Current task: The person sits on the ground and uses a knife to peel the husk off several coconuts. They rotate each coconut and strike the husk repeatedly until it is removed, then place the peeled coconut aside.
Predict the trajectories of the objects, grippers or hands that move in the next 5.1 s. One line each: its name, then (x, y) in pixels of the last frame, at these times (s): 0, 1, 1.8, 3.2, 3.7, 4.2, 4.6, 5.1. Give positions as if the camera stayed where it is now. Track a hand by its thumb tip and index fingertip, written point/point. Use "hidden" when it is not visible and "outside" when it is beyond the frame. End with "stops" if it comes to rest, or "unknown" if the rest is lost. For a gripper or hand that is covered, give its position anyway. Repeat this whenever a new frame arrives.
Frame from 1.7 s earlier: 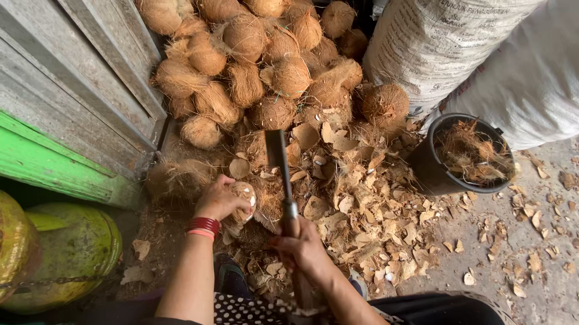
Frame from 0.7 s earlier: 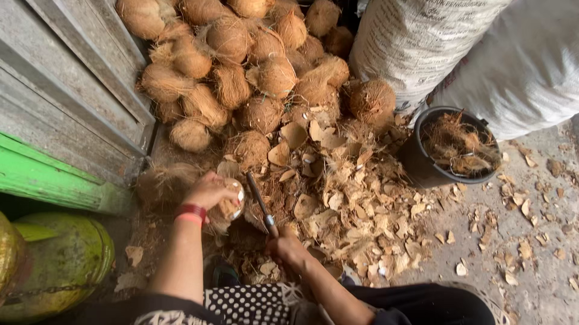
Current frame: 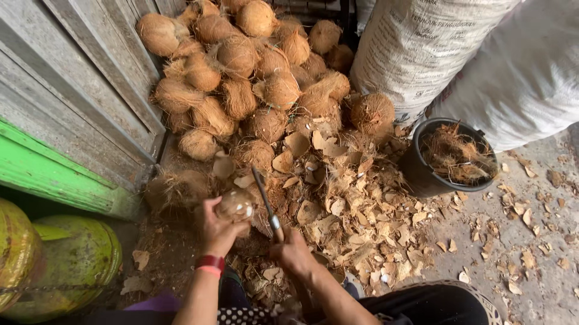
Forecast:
cleaver with wooden handle: (271, 215) (279, 212) (279, 200) (263, 213) (274, 211) (295, 204) (281, 195) (284, 210)
smooth coconut with white spots: (236, 208) (247, 205) (241, 205) (236, 205) (248, 197) (248, 198) (248, 197) (238, 206)
left hand: (248, 219)/(221, 196) (261, 220)/(233, 196) (253, 219)/(227, 192) (251, 222)/(226, 176) (258, 218)/(244, 175) (252, 220)/(244, 178) (258, 216)/(239, 175) (247, 217)/(231, 182)
right hand: (275, 251)/(275, 244) (276, 247)/(277, 243) (279, 243)/(284, 239) (275, 249)/(271, 245) (277, 248)/(277, 246) (293, 250)/(299, 243) (279, 238)/(284, 233) (283, 245)/(286, 240)

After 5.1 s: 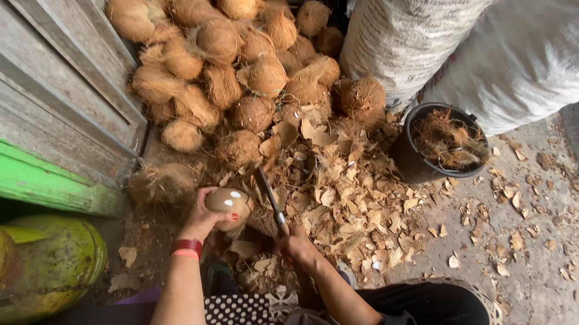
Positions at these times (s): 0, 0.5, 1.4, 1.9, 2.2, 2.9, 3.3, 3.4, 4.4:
cleaver with wooden handle: (276, 209) (290, 212) (251, 217) (287, 201) (274, 215) (269, 206) (297, 211) (294, 213) (293, 188)
smooth coconut with white spots: (228, 208) (244, 200) (221, 209) (235, 202) (236, 201) (246, 198) (250, 201) (230, 201) (251, 200)
left hand: (237, 219)/(220, 182) (258, 216)/(238, 185) (238, 221)/(215, 197) (248, 215)/(222, 192) (252, 220)/(233, 189) (256, 215)/(242, 180) (257, 220)/(245, 183) (240, 216)/(225, 181) (258, 222)/(247, 187)
right hand: (275, 246)/(279, 241) (284, 242)/(281, 246) (254, 256)/(257, 246) (274, 242)/(275, 239) (275, 249)/(275, 245) (279, 246)/(279, 243) (292, 242)/(293, 240) (298, 242)/(296, 241) (286, 236)/(291, 232)

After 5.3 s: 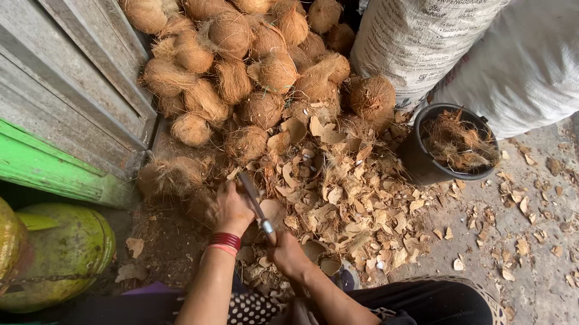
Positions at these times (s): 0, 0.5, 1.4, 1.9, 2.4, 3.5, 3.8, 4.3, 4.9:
cleaver with wooden handle: (261, 217) (296, 194) (287, 204) (357, 183) (308, 178) (303, 215) (296, 214) (291, 200) (471, 180)
smooth coconut with white spots: (239, 196) (256, 199) (242, 192) (98, 213) hidden hidden hidden hidden hidden
pale fibrous coconut: (191, 129) (191, 129) (191, 129) (191, 129) (191, 129) (177, 124) (174, 126) (217, 144) (251, 185)
left hand: (262, 214)/(239, 183) (263, 211)/(253, 179) (249, 192)/(240, 171) (18, 251)/(82, 190) outside (194, 135)/(170, 119) (186, 130)/(163, 121) (189, 145)/(211, 145) (222, 180)/(244, 188)
right hand: (272, 246)/(267, 242) (290, 234)/(294, 227) (284, 238)/(286, 233) (351, 209)/(351, 212) (294, 208)/(296, 205) (281, 231)/(283, 229) (279, 229)/(280, 228) (280, 227)/(282, 226) (318, 229)/(324, 222)

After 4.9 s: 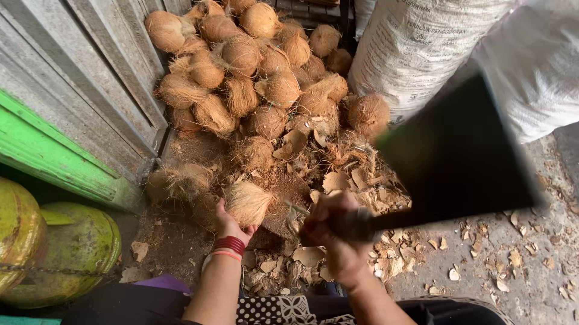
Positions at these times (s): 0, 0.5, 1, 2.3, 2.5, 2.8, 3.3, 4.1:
cleaver with wooden handle: (434, 181) (329, 195) (304, 195) (294, 226) (278, 233) (375, 139) (267, 223) (290, 199)
pale fibrous coconut: (247, 203) (241, 206) (235, 214) (240, 208) (243, 205) (244, 209) (238, 221) (243, 218)
left hand: (221, 200)/(241, 209) (220, 207)/(228, 208) (213, 209)/(229, 220) (251, 218)/(239, 187) (253, 223)/(244, 186) (247, 227)/(245, 188) (250, 228)/(229, 198) (225, 214)/(221, 204)
right hand: (307, 233)/(312, 227) (288, 247)/(287, 240) (275, 240)/(279, 236) (291, 261)/(292, 260) (276, 260)/(275, 259) (305, 211)/(308, 208) (264, 261)/(264, 256) (284, 241)/(285, 236)

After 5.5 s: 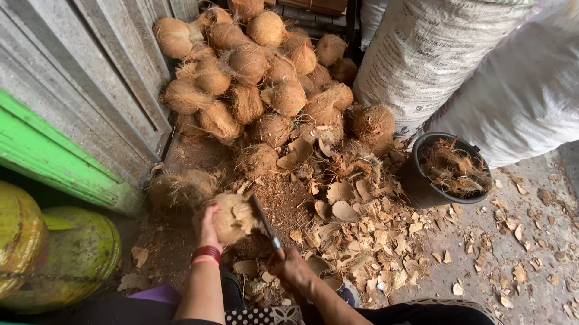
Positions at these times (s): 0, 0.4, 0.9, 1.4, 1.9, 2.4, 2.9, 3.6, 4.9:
cleaver with wooden handle: (272, 237) (282, 225) (290, 239) (405, 193) (288, 211) (281, 235) (377, 222) (287, 228) (300, 231)
pale fibrous coconut: (231, 218) (249, 220) (258, 222) (250, 207) (253, 214) (246, 213) (257, 205) (250, 200) (259, 221)
left hand: (217, 201)/(212, 203) (240, 200)/(231, 197) (241, 192)/(241, 198) (258, 214)/(239, 180) (262, 219)/(240, 187) (257, 231)/(246, 190) (263, 222)/(247, 181) (260, 226)/(243, 188) (264, 233)/(258, 196)
right hand: (275, 271)/(273, 265) (281, 255)/(280, 251) (283, 271)/(279, 264) (303, 228)/(307, 220) (288, 251)/(288, 245) (285, 259)/(284, 263) (300, 230)/(301, 234) (287, 253)/(284, 252) (293, 265)/(298, 264)

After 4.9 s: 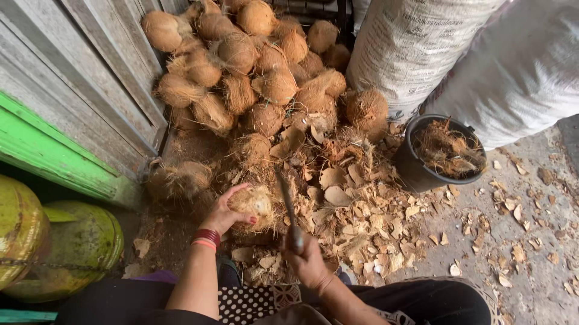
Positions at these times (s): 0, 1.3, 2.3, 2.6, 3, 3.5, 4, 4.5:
cleaver with wooden handle: (290, 215) (276, 215) (268, 218) (267, 207) (287, 213) (288, 222) (277, 214) (279, 202)
pale fibrous coconut: (252, 208) (245, 200) (241, 201) (244, 204) (257, 195) (257, 200) (240, 201) (251, 193)
left hand: (256, 218)/(250, 184) (252, 215)/(240, 180) (248, 216)/(232, 183) (252, 217)/(235, 180) (259, 218)/(255, 184) (261, 214)/(255, 182) (257, 212)/(239, 181) (260, 214)/(249, 182)
right hand: (284, 247)/(288, 246) (278, 252)/(279, 245) (272, 251)/(268, 238) (272, 242)/(271, 235) (281, 245)/(279, 241) (287, 242)/(283, 244) (281, 242)/(277, 239) (278, 237)/(278, 233)

